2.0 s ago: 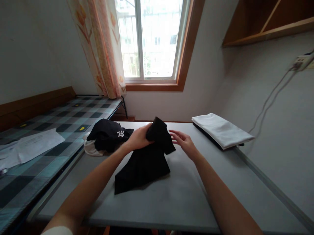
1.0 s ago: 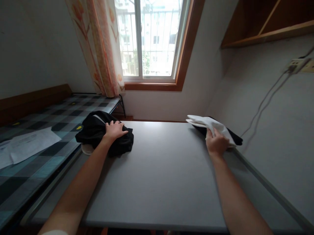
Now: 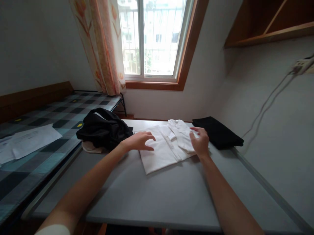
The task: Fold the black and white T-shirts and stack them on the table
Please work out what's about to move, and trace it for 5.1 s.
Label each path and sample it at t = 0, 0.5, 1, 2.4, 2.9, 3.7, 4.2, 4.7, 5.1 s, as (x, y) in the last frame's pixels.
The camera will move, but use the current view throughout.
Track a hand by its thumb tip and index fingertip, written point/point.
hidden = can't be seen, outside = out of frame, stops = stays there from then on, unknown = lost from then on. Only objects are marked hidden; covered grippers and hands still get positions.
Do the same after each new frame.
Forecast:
white T-shirt: (168, 146) (169, 141) (167, 155) (169, 154) (170, 148) (162, 150) (166, 152) (178, 144) (173, 143)
left hand: (154, 150)/(156, 142) (152, 157)/(162, 155) (137, 131)/(138, 134) (160, 152)/(168, 146) (155, 139)/(159, 140) (139, 118)/(139, 120) (149, 153)/(162, 136) (135, 124)/(138, 125) (151, 134)/(155, 125)
right hand: (192, 133)/(190, 129) (182, 143)/(178, 138) (168, 147)/(172, 151) (184, 129)/(181, 130) (194, 126)/(192, 128) (187, 133)/(188, 131) (176, 135)/(176, 139) (201, 130)/(202, 131) (184, 130)/(182, 132)

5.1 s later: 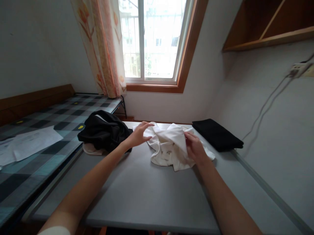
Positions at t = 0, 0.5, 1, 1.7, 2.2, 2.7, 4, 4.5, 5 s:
white T-shirt: (173, 145) (167, 147) (165, 145) (158, 146) (153, 144) hidden (106, 140) (102, 140) (102, 140)
black T-shirt with pink lettering: (217, 134) (217, 134) (217, 134) (217, 134) (217, 134) (217, 134) (182, 136) (186, 137) (174, 133)
left hand: (151, 136)/(155, 127) (149, 124)/(150, 130) (148, 126)/(143, 130) (155, 135)/(156, 125) (151, 124)/(145, 115) unknown
right hand: (183, 133)/(182, 134) (169, 148)/(167, 137) (199, 127)/(194, 129) (167, 140)/(162, 135) (190, 130)/(185, 126) (210, 135)/(210, 130) (183, 139)/(181, 137) (212, 131)/(211, 129) (205, 132)/(206, 132)

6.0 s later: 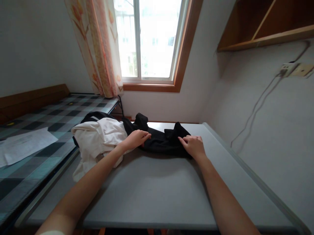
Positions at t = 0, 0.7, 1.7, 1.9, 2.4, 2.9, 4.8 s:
black T-shirt with pink lettering: (162, 140) (164, 144) (167, 144) (170, 135) (170, 142) (177, 137) (81, 84)
left hand: (151, 136)/(150, 141) (152, 144)/(153, 138) (155, 155)/(157, 152) (143, 133)/(150, 133) (146, 147)/(146, 144) (131, 121)/(133, 119) (103, 100)/(89, 77)
right hand: (178, 137)/(180, 142) (194, 134)/(193, 130) (175, 140)/(176, 140) (190, 130)/(192, 133) (191, 128)/(194, 133) unknown

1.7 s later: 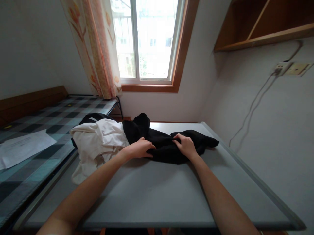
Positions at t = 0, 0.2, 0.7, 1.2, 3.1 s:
black T-shirt with pink lettering: (166, 144) (168, 134) (168, 141) (176, 137) (78, 86)
left hand: (154, 155)/(156, 152) (142, 133)/(148, 133) (145, 147)/(145, 144) (130, 121)/(132, 120) (101, 101)/(87, 79)
right hand: (174, 140)/(174, 140) (188, 130)/(190, 133) (189, 128)/(193, 133) unknown

